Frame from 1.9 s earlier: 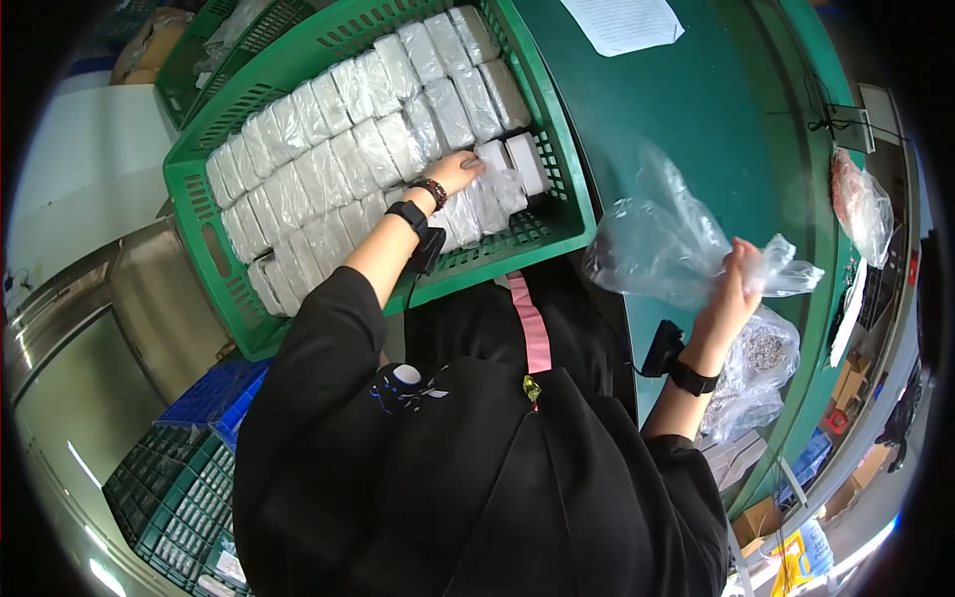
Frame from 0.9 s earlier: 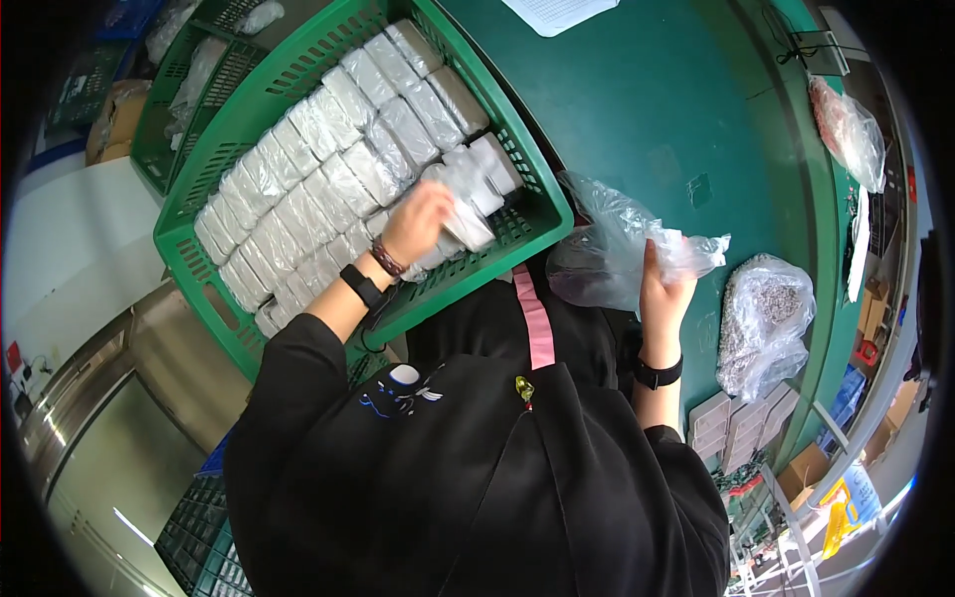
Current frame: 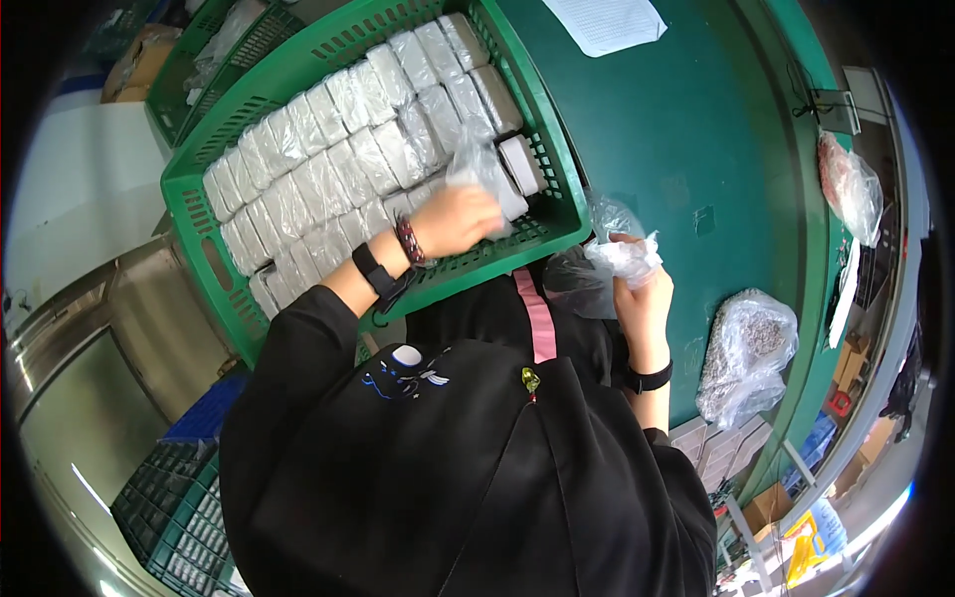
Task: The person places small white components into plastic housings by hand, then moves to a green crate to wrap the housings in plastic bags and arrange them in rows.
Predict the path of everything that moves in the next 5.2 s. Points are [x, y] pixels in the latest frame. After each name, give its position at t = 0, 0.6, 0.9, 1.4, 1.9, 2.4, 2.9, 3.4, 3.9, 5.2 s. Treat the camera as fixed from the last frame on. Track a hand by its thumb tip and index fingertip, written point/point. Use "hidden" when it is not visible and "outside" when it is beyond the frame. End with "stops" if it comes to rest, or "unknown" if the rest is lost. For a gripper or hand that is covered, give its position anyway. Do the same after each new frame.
bunch of clear plastic bags: [604, 261] [546, 205] [662, 145] [542, 179] [552, 174] [545, 173] [661, 181] [607, 232] [561, 252] [519, 244]
white plastic housing: [485, 201] [470, 184] [462, 177] [453, 194] [489, 177] [470, 194] [474, 184] stops
white plastic housing: [448, 225] [448, 225] [448, 225] [448, 225] [448, 225] [448, 225] [448, 225] [448, 202] [440, 214] hidden
left hand: [499, 233]/[490, 228] [522, 165]/[514, 163] [440, 168]/[429, 160] [453, 215]/[438, 185] [504, 181]/[499, 156] [466, 196]/[471, 167] [464, 212]/[470, 185] [453, 250]/[465, 244] [442, 210]/[434, 206] [503, 188]/[496, 192]
right hand: [618, 260]/[619, 240] [507, 181]/[520, 152] [744, 152]/[728, 146] [565, 201]/[568, 185] [566, 202]/[571, 191] [567, 200]/[568, 191] [699, 201]/[695, 192] [644, 242]/[639, 240] [602, 263]/[601, 241] [486, 247]/[507, 178]

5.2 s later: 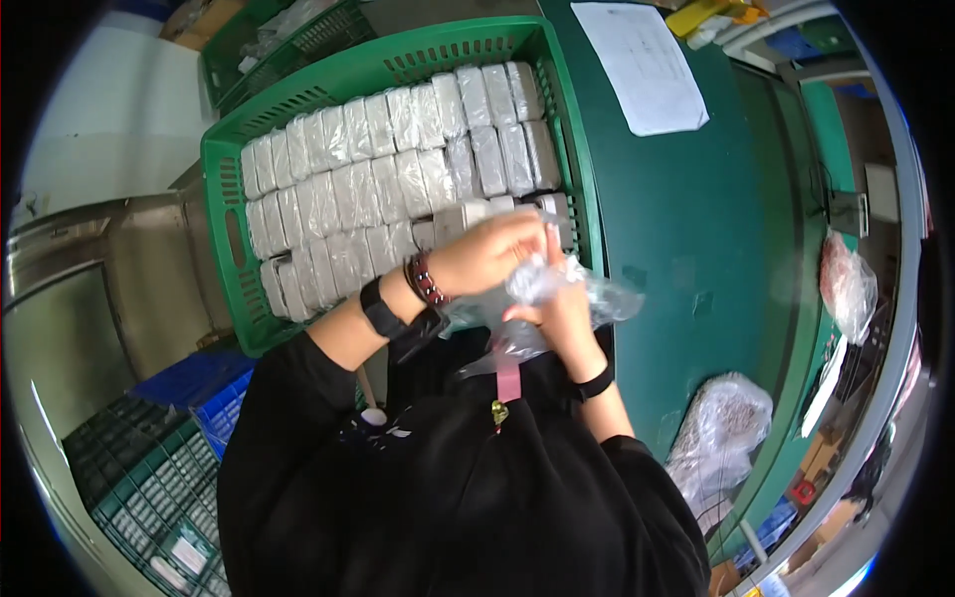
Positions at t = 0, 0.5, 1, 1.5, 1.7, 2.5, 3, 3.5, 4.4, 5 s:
bunch of clear plastic bags: [540, 298] [662, 255] [578, 333] [535, 358] [528, 359] [457, 293] [530, 244] [511, 282] [551, 283] [390, 293]
white plastic housing: hidden [429, 266] [429, 266] [431, 251] [428, 248] [390, 284] [402, 232] stops
white plastic housing: hidden hidden hidden hidden hidden hidden [380, 243] [380, 243] [393, 252] [374, 261]
left hand: [539, 244]/[531, 246] [425, 260]/[419, 231] [471, 244]/[448, 207] [430, 287]/[438, 284] [430, 287]/[434, 283] [410, 241]/[413, 231] [416, 291]/[429, 289] [422, 285]/[422, 278] [390, 295]/[395, 289] [373, 246]/[371, 240]
right hand: [507, 294]/[541, 235] [692, 233]/[693, 231] [614, 303]/[620, 299] [559, 354]/[567, 344] [549, 357]/[554, 347] [463, 257]/[466, 238] [575, 229]/[587, 212] [518, 296]/[537, 264] [588, 292]/[595, 294] [391, 270]/[378, 254]

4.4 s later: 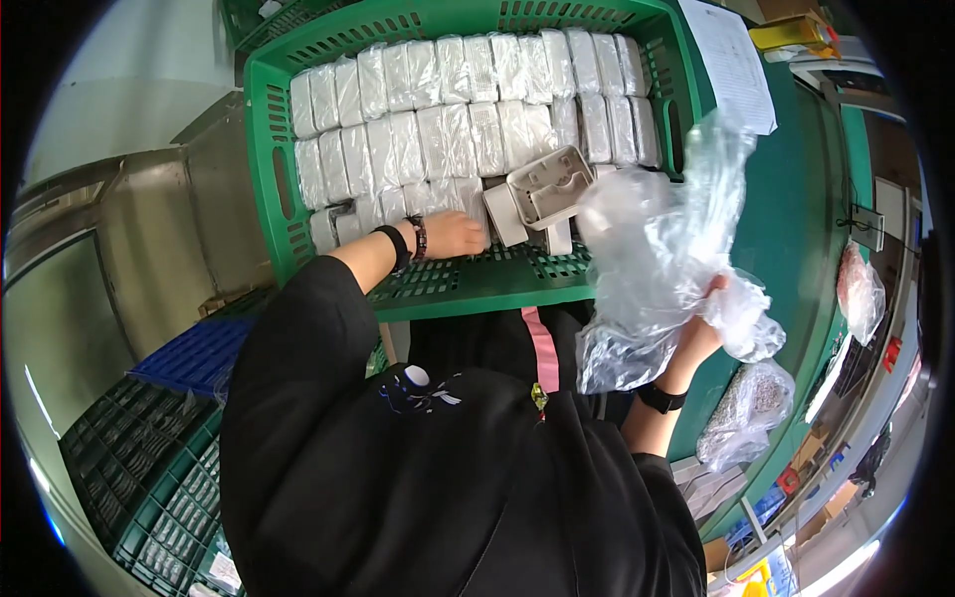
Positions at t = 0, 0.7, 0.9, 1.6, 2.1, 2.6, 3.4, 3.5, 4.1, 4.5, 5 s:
bunch of clear plastic bags: [675, 261] [492, 254] [468, 232] [503, 244] [732, 210] [616, 253] [492, 269] [460, 283] [680, 259] [656, 263] [585, 268]
white plastic housing: [470, 209] [469, 218] [472, 218] [480, 219] stops
white plastic housing: [443, 200] hidden hidden [459, 211] [464, 238] stops
white plastic housing: hidden hidden hidden hidden [399, 203] [399, 203] [417, 215] [419, 217] [431, 226] [425, 206] [426, 232]
left hand: [467, 255]/[475, 250] [476, 199]/[474, 193] [459, 182]/[460, 176] [443, 209]/[444, 187] [423, 247]/[442, 228] [420, 257]/[429, 251] [439, 204]/[440, 198] [460, 202]/[462, 194] [424, 274]/[440, 258] [433, 251]/[435, 245] [424, 204]/[417, 198]
right hand: [712, 275]/[712, 277] [494, 229]/[483, 209] [461, 217]/[461, 200] [508, 229]/[502, 207] [766, 229]/[787, 214] [655, 269]/[670, 252] [498, 256]/[491, 222] [472, 238]/[459, 208] [720, 265]/[722, 251] [696, 270]/[700, 256] [618, 265]/[620, 243]

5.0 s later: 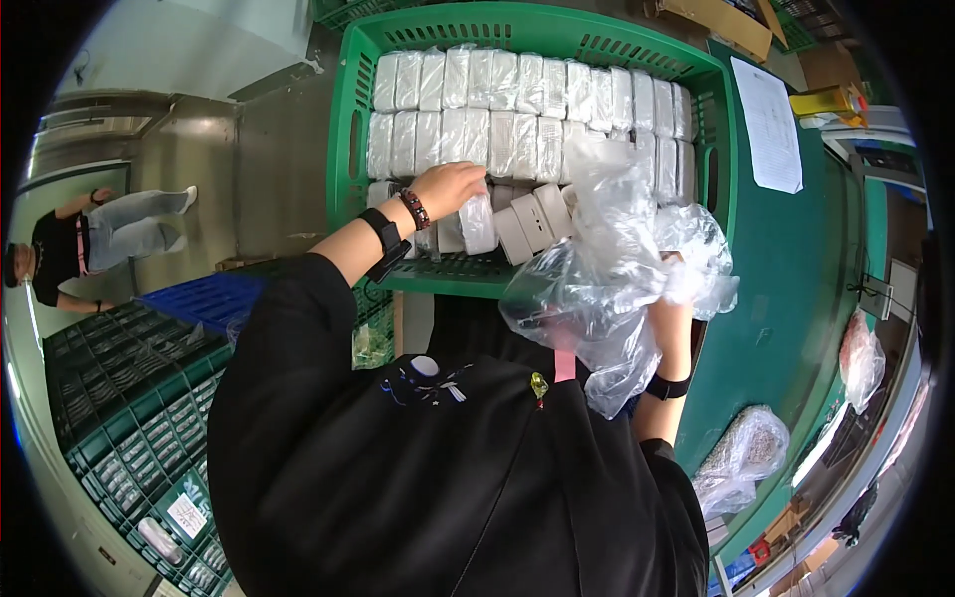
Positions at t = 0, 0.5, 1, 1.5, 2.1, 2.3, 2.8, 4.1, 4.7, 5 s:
bunch of clear plastic bags: [619, 276] [611, 289] [624, 275] [618, 255] [618, 284] [591, 283] [592, 285] [604, 268] [609, 247] [583, 270]
white plastic housing: [476, 221] [478, 223] [481, 216] [450, 222] stops
white plastic housing: [449, 233] [449, 233] [449, 233] [427, 225] [425, 222] [424, 207] [428, 200] hidden hidden hidden
left hand: [481, 193]/[475, 187] [480, 210]/[479, 193] [496, 171]/[493, 165] [444, 206]/[442, 189] [415, 227]/[418, 224] [406, 191]/[406, 188] [423, 171]/[417, 166] [527, 129]/[522, 118] [580, 138]/[587, 134] [568, 259]/[591, 250]
right hand: [650, 278]/[654, 258] [619, 297]/[622, 276] [629, 291]/[633, 265] [649, 272]/[656, 242] [644, 316]/[646, 288] [627, 289]/[626, 260] [621, 301]/[617, 271] [582, 305]/[588, 291] [595, 252]/[611, 230] [559, 255]/[581, 209]

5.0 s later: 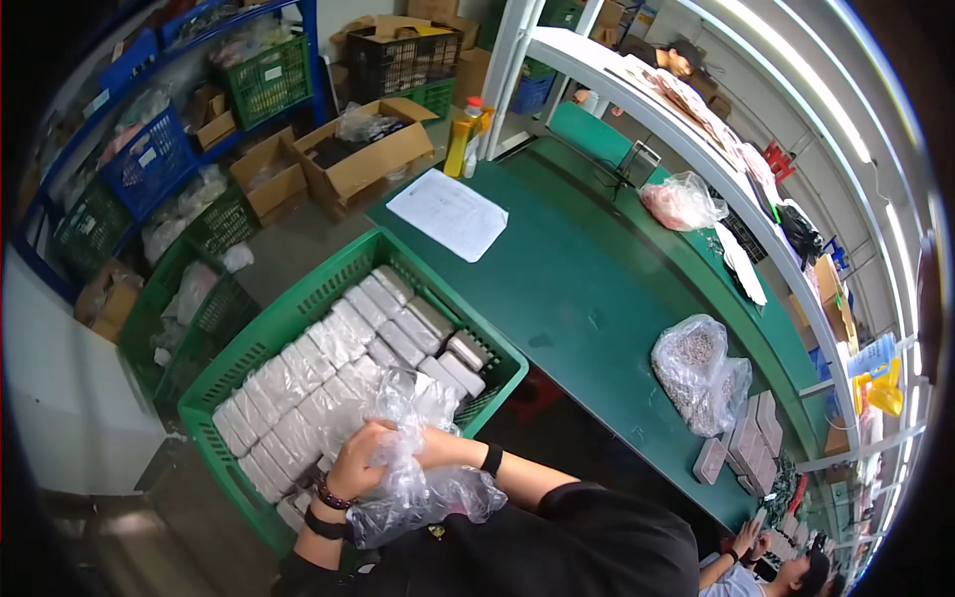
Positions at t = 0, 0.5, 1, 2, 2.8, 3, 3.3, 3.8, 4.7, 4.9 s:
bunch of clear plastic bags: [406, 455] [390, 456] [448, 401] [461, 426] [443, 424] [443, 434] [433, 437] [428, 447] [375, 472] [377, 479]
white plastic housing: hidden hidden [325, 518] [317, 498] stops
white plastic housing: hidden hidden hidden [315, 525] [315, 525] [315, 525] [313, 522] [317, 528] [276, 463] [262, 452]
clear plastic bag: hidden hidden [322, 514] [259, 490] [264, 484] [266, 483] [295, 511] [273, 492] [244, 458] [240, 479]
left hand: [391, 459]/[395, 442] [304, 478]/[284, 461] [311, 492]/[301, 489] [291, 503]/[289, 503] [286, 506]/[282, 499] [290, 509]/[290, 504] [321, 538]/[323, 538] [290, 510]/[288, 508] [235, 459]/[244, 454] [227, 474]/[231, 457]
right hand: [389, 461]/[370, 427] [424, 445]/[406, 442] [485, 405]/[477, 396] [481, 431]/[473, 418] [463, 429]/[459, 419] [459, 435]/[457, 426] [451, 440]/[447, 431] [449, 443]/[445, 434] [383, 489]/[357, 474] [371, 488]/[344, 462]

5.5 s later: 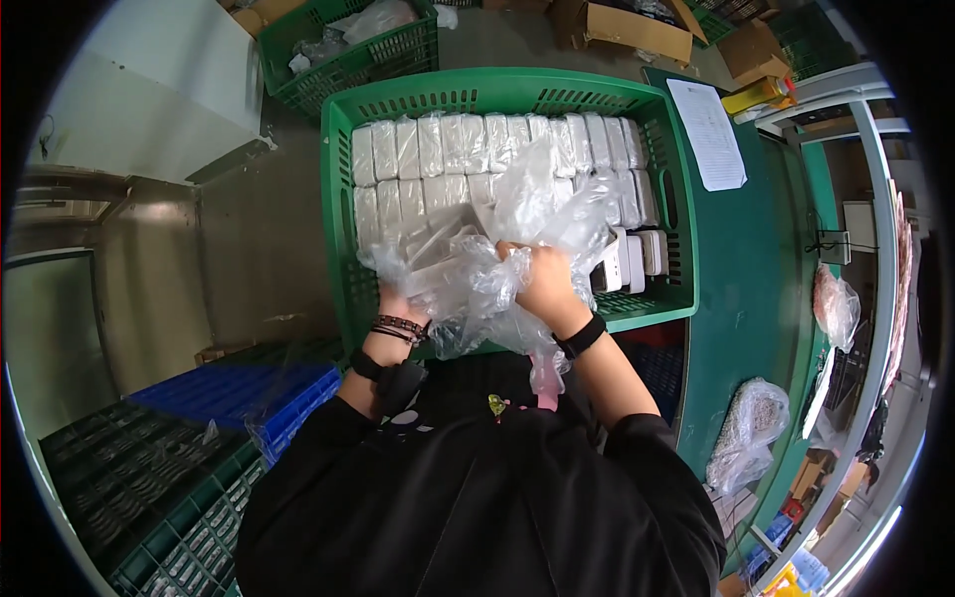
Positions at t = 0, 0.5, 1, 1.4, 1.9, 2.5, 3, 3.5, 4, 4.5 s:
bunch of clear plastic bags: [515, 261] [635, 270] [732, 362] [769, 361] [764, 363] [790, 387] [798, 355] [787, 341] [798, 350] [789, 353]
white plastic housing: [440, 257] [488, 248] [535, 239] [535, 239] hidden hidden hidden hidden hidden hidden
clear plastic bag: [388, 261] [360, 199] [730, 306] hidden hidden hidden hidden hidden hidden hidden
left hand: [393, 250]/[424, 240] [384, 233]/[382, 224] [700, 370]/[697, 364] [769, 321]/[766, 324] [774, 290]/[768, 289] [818, 374]/[815, 371] [782, 422]/[789, 418] [792, 311]/[804, 313] [780, 328]/[793, 319] [787, 331]/[795, 310]
right hand: [502, 269]/[499, 251] [645, 268]/[642, 244] [713, 383]/[725, 360] [743, 377]/[748, 374] [748, 379]/[755, 366] [802, 373]/[805, 356] [802, 351]/[805, 326] [797, 351]/[799, 329] [808, 380]/[810, 350] [794, 348]/[785, 332]

